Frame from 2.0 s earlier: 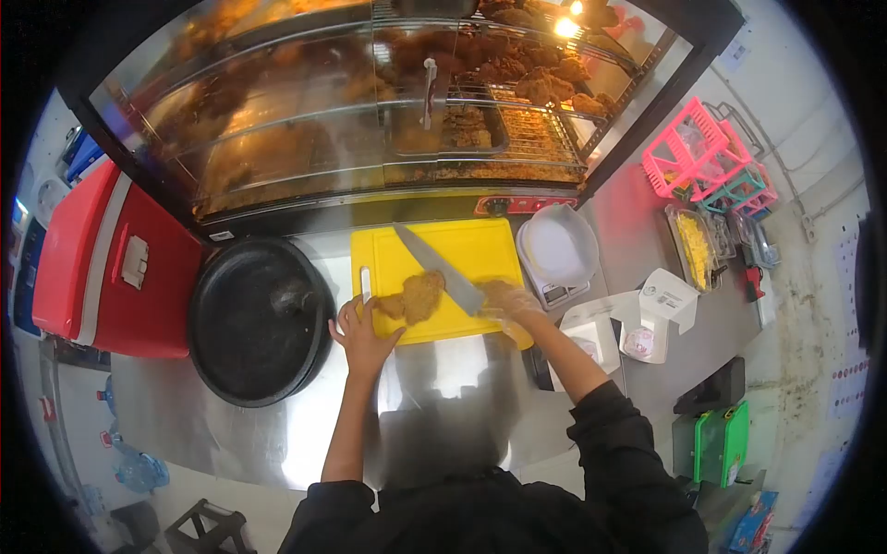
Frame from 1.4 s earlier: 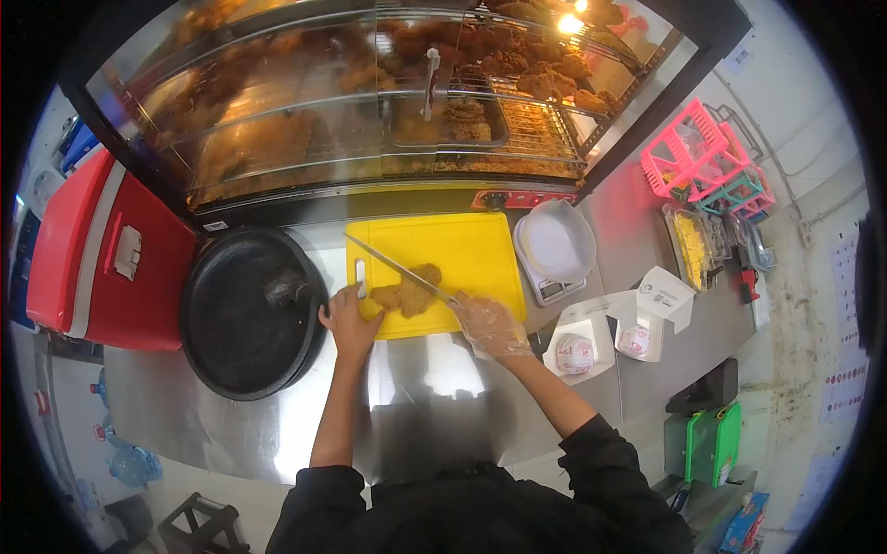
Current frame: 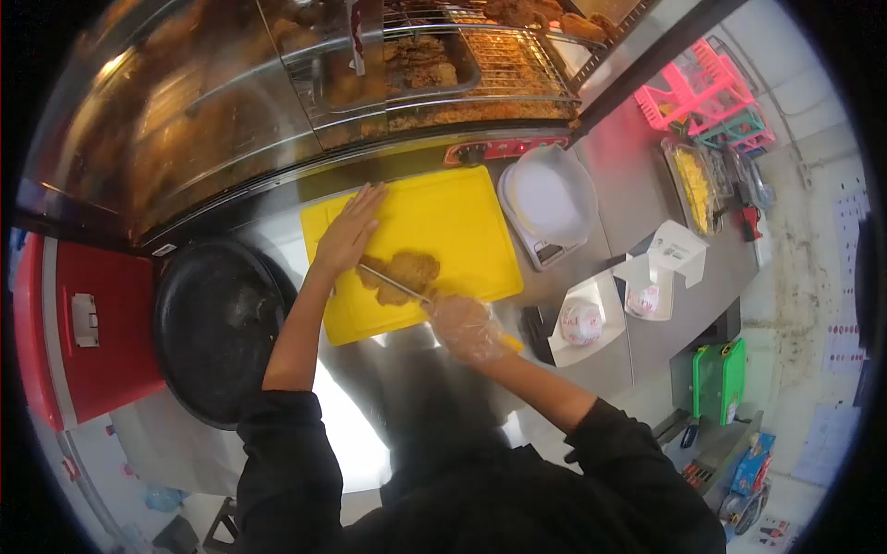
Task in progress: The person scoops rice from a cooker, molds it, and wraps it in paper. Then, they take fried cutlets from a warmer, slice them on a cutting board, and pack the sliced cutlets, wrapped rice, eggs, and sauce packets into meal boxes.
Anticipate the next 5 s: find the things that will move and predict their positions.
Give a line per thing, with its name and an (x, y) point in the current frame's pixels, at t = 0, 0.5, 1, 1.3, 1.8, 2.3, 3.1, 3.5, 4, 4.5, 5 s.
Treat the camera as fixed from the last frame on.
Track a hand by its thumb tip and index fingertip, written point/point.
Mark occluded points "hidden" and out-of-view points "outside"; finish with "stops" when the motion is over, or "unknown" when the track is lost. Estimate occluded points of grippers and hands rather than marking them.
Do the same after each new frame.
yellow-handled knife: (409, 291) (420, 289) (429, 287) (425, 285) (441, 271) (433, 268) (448, 276) (422, 295) (445, 259) (445, 266) (436, 266)
left hand: (379, 223)/(386, 193) (386, 206)/(392, 178) (396, 211)/(402, 194) (398, 212)/(401, 191) (397, 192)/(407, 174) (402, 205)/(407, 188) (414, 196)/(427, 171) (389, 215)/(397, 187) (419, 187)/(421, 174) (407, 200)/(409, 188) (410, 203)/(412, 184)
right hand: (430, 310)/(445, 313) (441, 316)/(458, 315) (444, 307)/(459, 309) (439, 303)/(455, 306) (464, 289)/(473, 291) (453, 292)/(468, 292) (467, 299)/(480, 299) (443, 319)/(454, 317) (468, 278)/(475, 277) (461, 281)/(471, 280) (450, 285)/(466, 286)

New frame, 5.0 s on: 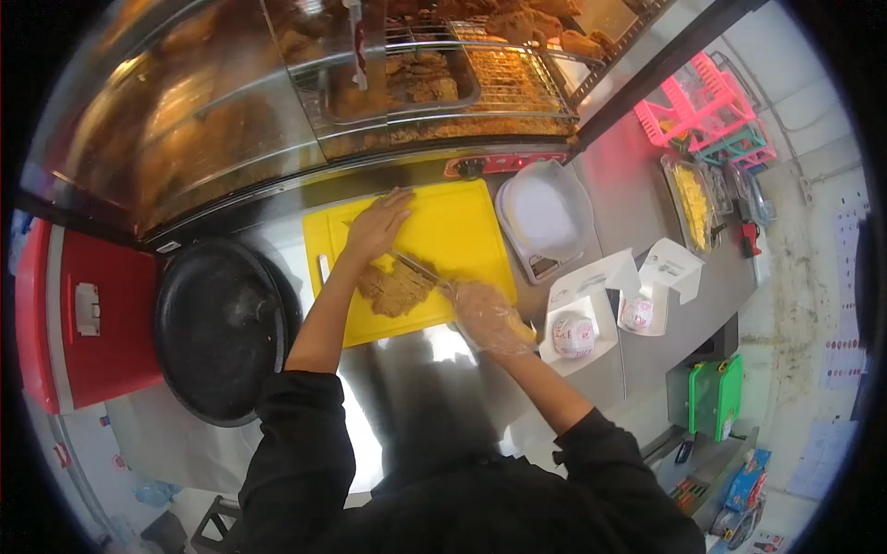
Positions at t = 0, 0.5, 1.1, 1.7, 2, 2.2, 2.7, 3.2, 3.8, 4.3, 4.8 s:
yellow-handled knife: (432, 276) (415, 297) (413, 297) (426, 286) (467, 276) stops
fried cutlet: (398, 284) (398, 284) (398, 284) (398, 284) (398, 284) (398, 284) (389, 287) (414, 302) (602, 311) (607, 310) (595, 304)
left hand: (409, 214)/(411, 195) (386, 222)/(396, 200) (388, 225)/(391, 203) (353, 250)/(348, 210) (309, 420)/(295, 379) (321, 466)/(310, 434) (310, 463)/(299, 438) (331, 466)/(321, 439) (407, 450)/(397, 422) (429, 447)/(418, 422) (489, 424)/(490, 407)
right hand: (444, 295)/(460, 296) (435, 324)/(446, 320) (427, 320)/(439, 324) (451, 320)/(457, 312) (474, 320)/(482, 303) (467, 315)/(483, 290) (374, 315)/(380, 269) (417, 337)/(411, 292) (605, 330)/(623, 312) (629, 322)/(639, 300) (611, 324)/(611, 303)

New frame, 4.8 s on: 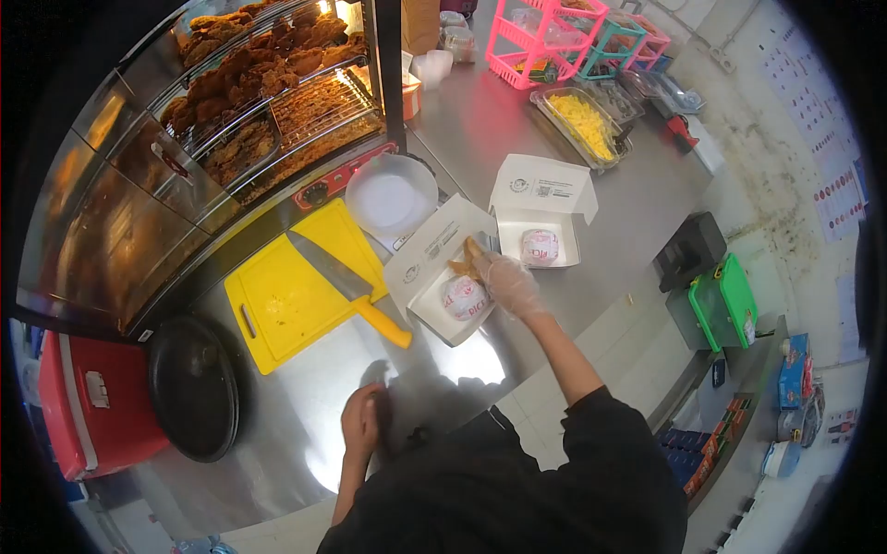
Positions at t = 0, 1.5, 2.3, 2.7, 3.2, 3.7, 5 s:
yellow-handled knife: (348, 284) (348, 284) (348, 284) (344, 277) (317, 286) (312, 311) (310, 296)
fried cutlet: (471, 259) (489, 275) stops
left hand: (372, 398)/(375, 384) (267, 424)/(263, 416) (243, 465)/(219, 449) (255, 395)/(248, 382) (214, 291)/(209, 277) (266, 264)/(260, 246) (258, 260)/(257, 243)
right hand: (484, 271)/(476, 251) outside (291, 305)/(294, 295) (346, 307)/(349, 295) (320, 324)/(326, 313) (311, 328)/(316, 323) (311, 305)/(316, 301)

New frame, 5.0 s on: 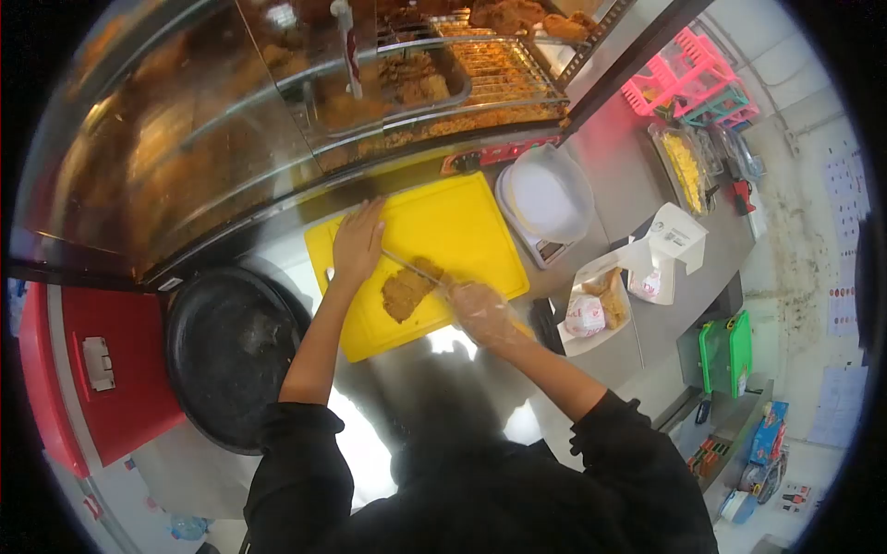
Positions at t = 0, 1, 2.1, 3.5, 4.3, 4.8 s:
yellow-handled knife: (430, 277) (419, 300) (433, 300) (444, 291) (438, 287) (497, 273)
left hand: (381, 222)/(380, 199) (381, 238)/(384, 215) (364, 244)/(363, 213) (401, 230)/(402, 210) (396, 231)/(393, 206) (322, 444)/(305, 412)
right hand: (452, 297)/(453, 290) (432, 317)/(440, 309) (452, 320)/(457, 311) (464, 309)/(466, 305) (451, 307)/(456, 304) (497, 299)/(501, 286)

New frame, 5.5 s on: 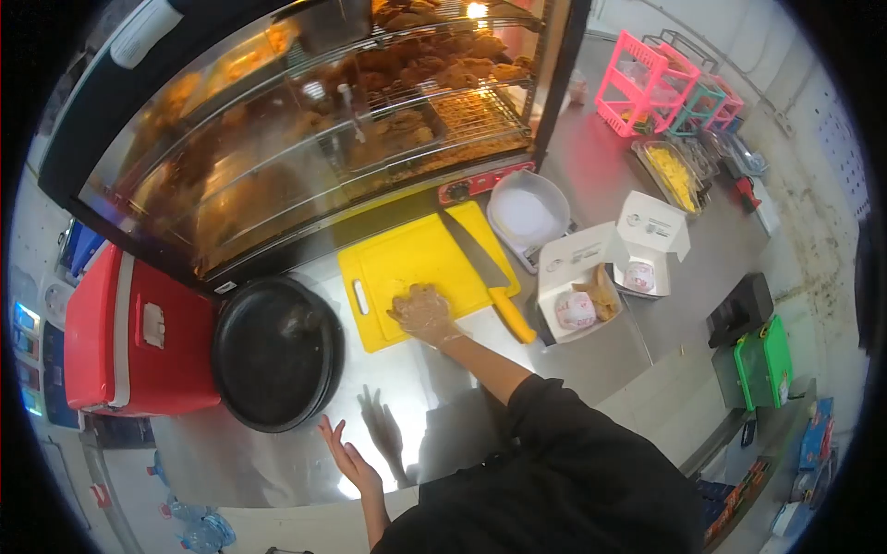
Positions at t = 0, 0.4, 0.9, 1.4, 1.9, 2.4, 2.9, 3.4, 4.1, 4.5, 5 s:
fried cutlet: (417, 303) (535, 250) (663, 266) stops
left hand: (347, 442)/(343, 424) (410, 417)/(398, 400) (511, 379)/(499, 363) (525, 369)/(514, 355) (524, 366)/(516, 351) (513, 376)/(504, 363) (526, 370)/(519, 359) (524, 373)/(520, 360) (537, 368)/(533, 355) (523, 378)/(518, 367) (514, 397)/(507, 384)
right hand: (399, 312)/(403, 302) (544, 234)/(538, 231) (666, 265)/(671, 253) (661, 263)/(662, 246) (634, 290)/(630, 283) (603, 282)/(606, 282) (593, 287)/(593, 280) (625, 271)/(624, 275) (607, 289)/(607, 286) (596, 294)/(598, 292) (601, 289)/(598, 285)

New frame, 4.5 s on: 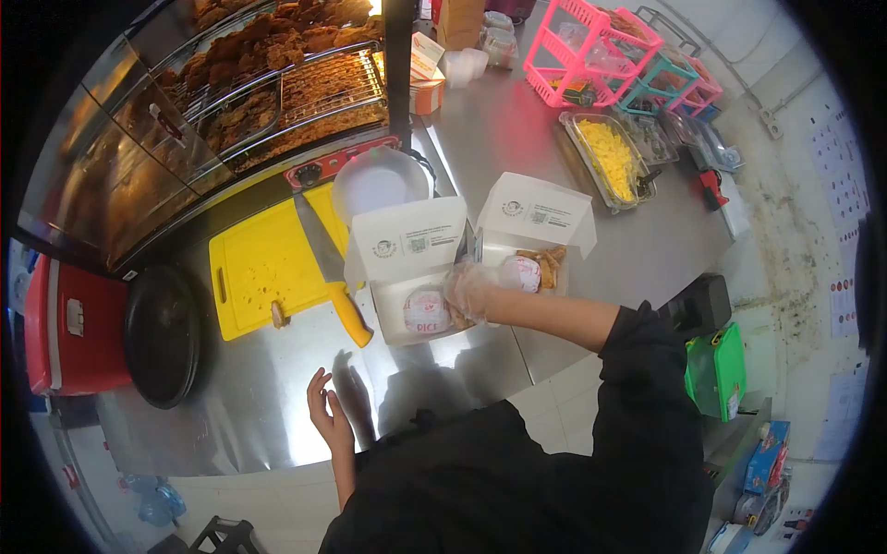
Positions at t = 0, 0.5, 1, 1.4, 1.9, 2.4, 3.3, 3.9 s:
fried cutlet: (459, 310) (461, 310) (457, 309) (440, 299) (440, 299) (440, 299) (446, 291) (450, 285)
small cutlet slice: (277, 313) (277, 313) (277, 313) (277, 313) (276, 312) (432, 278) hidden hidden
left hand: (328, 391)/(328, 378) (323, 408)/(320, 393) unknown
right hand: (455, 296)/(459, 294) (464, 291)/(462, 285) (464, 296)/(463, 287) (544, 270)/(549, 260) (269, 334)/(272, 324) (414, 293)/(419, 275) (432, 281)/(437, 282) (432, 314)/(435, 307)

